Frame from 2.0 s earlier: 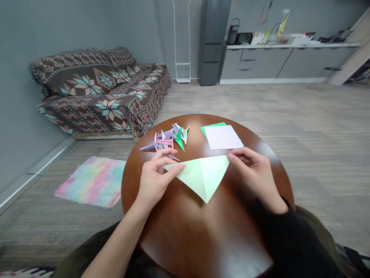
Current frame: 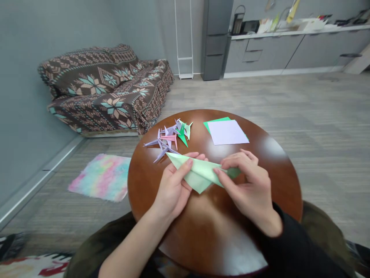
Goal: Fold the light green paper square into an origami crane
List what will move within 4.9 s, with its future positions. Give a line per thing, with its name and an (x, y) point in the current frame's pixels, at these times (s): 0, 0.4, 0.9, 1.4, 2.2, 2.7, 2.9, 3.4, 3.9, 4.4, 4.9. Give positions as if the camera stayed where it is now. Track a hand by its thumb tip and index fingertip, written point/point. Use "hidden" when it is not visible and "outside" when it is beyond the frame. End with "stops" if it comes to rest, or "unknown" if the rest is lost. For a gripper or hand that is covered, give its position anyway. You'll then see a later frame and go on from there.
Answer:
light green origami paper: (201, 172) (199, 178) (199, 180) (202, 178) (204, 181) (204, 184) (205, 185) (205, 186) (207, 192) stops
left hand: (193, 159)/(196, 155) (192, 161)/(191, 157) (169, 148)/(174, 149) (193, 162)/(194, 161) (182, 156)/(186, 156) (194, 166)/(194, 168) (194, 166)/(194, 168) (194, 167)/(191, 172) (190, 162)/(190, 165) (205, 177)/(205, 177) (200, 170)/(198, 174)
right hand: (219, 168)/(223, 173) (211, 172)/(213, 181) (213, 173)/(217, 183) (210, 175)/(212, 181) (212, 175)/(214, 184) (213, 174)/(217, 186) (213, 175)/(218, 187) (212, 177)/(214, 190) (207, 182)/(212, 192) stops

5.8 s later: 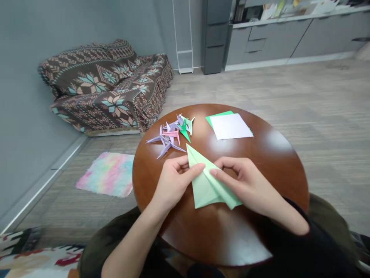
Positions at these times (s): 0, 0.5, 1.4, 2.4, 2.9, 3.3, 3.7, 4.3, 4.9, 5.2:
light green origami paper: (209, 182) (210, 183) (211, 191) (213, 193) (213, 199) (213, 203) (218, 208) (213, 197) (211, 171) (208, 165)
left hand: (207, 168)/(207, 167) (209, 172)/(209, 170) (199, 160)/(194, 170) (211, 188)/(210, 186) (201, 182)/(198, 182) (199, 185)/(199, 186) (168, 156)/(169, 158) (208, 186)/(204, 187) (209, 171)/(216, 175) (206, 166)/(209, 149)
right hand: (210, 171)/(212, 182) (212, 173)/(212, 181) (209, 183)/(214, 190) (211, 187)/(214, 191) (214, 192)/(220, 198) (214, 196)/(219, 201) (217, 199)/(224, 205) (214, 191)/(218, 195) (213, 169)/(213, 166) (215, 168)/(215, 165)

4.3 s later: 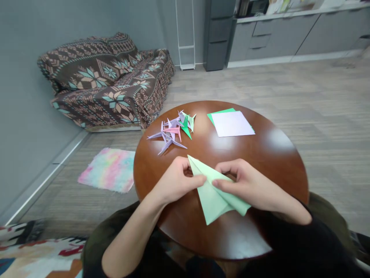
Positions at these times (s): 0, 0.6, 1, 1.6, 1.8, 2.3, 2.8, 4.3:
light green origami paper: (214, 192) (212, 167) (209, 160) (205, 153) (199, 163) (190, 162) (194, 151) (211, 162)
left hand: (209, 181)/(205, 182) (210, 167)/(217, 171) (207, 162)/(211, 145) (185, 144)/(199, 135) (199, 154)/(206, 143) (185, 146)/(183, 134) (193, 163)/(190, 152) (203, 166)/(193, 142)
right hand: (215, 186)/(219, 191) (214, 165)/(215, 162) (217, 163)/(216, 160) (217, 170)/(202, 164) (214, 174)/(201, 172) (219, 166)/(217, 164) (225, 158)/(223, 154) (222, 159)/(230, 150)

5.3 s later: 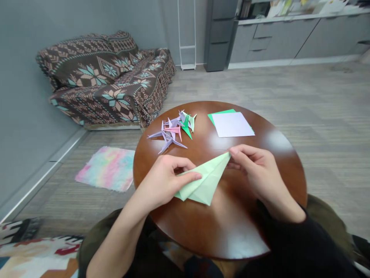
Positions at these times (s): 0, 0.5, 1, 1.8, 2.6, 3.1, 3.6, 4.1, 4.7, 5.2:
light green origami paper: (205, 181) (207, 183) (215, 174) (212, 186) (214, 187) (213, 196) (212, 194) (216, 195) (221, 199) (220, 203)
left hand: (204, 175)/(200, 182) (206, 177)/(201, 184) (217, 174)/(211, 176) (216, 166)/(216, 171) (214, 164)/(214, 172) (203, 153)/(203, 158) (213, 164)/(207, 170) (213, 162)/(208, 170) (216, 165)/(213, 172) (212, 162)/(208, 165)
right hand: (229, 151)/(226, 158) (215, 168)/(214, 168) (226, 158)/(220, 160) (212, 174)/(212, 177) (212, 180)/(211, 180) (209, 188)/(212, 194) (209, 185)/(206, 187) (210, 180)/(210, 185) (212, 179)/(217, 183) (211, 179)/(217, 187)

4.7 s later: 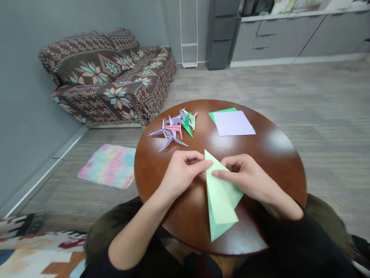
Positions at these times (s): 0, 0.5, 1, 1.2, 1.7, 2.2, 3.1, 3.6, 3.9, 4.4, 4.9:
light green origami paper: (220, 196) (219, 199) (228, 208) (227, 206) (227, 205) (230, 209) (217, 185) (217, 190) (222, 199) (222, 164) (214, 157)
left hand: (216, 163)/(213, 170) (212, 160)/(209, 163) (210, 154)/(204, 159) (214, 159)/(211, 161) (208, 151)/(203, 158) (220, 166)/(213, 169) (210, 160)/(207, 157) (211, 169)/(213, 165) (193, 160)/(191, 161) (215, 164)/(212, 154) (214, 164)/(207, 153)
right hand: (212, 176)/(217, 181) (211, 176)/(216, 184) (211, 176)/(215, 179) (212, 174)/(215, 177) (212, 173)/(216, 176) (213, 174)/(216, 175) (219, 177)/(221, 180) (219, 180)/(219, 183) (219, 186)/(223, 189) (228, 163)/(226, 163) (225, 165)/(219, 168)

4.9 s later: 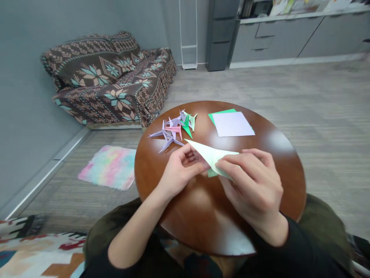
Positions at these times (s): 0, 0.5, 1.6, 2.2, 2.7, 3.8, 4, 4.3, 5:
light green origami paper: (213, 158) (206, 163) (207, 164) (208, 170) (211, 174) (210, 174) (211, 173) (210, 173) (212, 179)
left hand: (213, 165)/(206, 154) (205, 154)/(210, 156) (204, 152)/(206, 151) (206, 154)/(204, 156) (201, 149)/(199, 156) (207, 159)/(208, 157) (207, 158)/(207, 156) (207, 159)/(207, 156) (204, 156)/(203, 156)
right hand: (223, 166)/(218, 169) (212, 169)/(207, 172) (219, 160)/(226, 163) (215, 164)/(215, 169) (217, 166)/(217, 175) (219, 165)/(220, 176) (219, 166)/(221, 176) (220, 167)/(220, 176) (215, 171)/(220, 183)

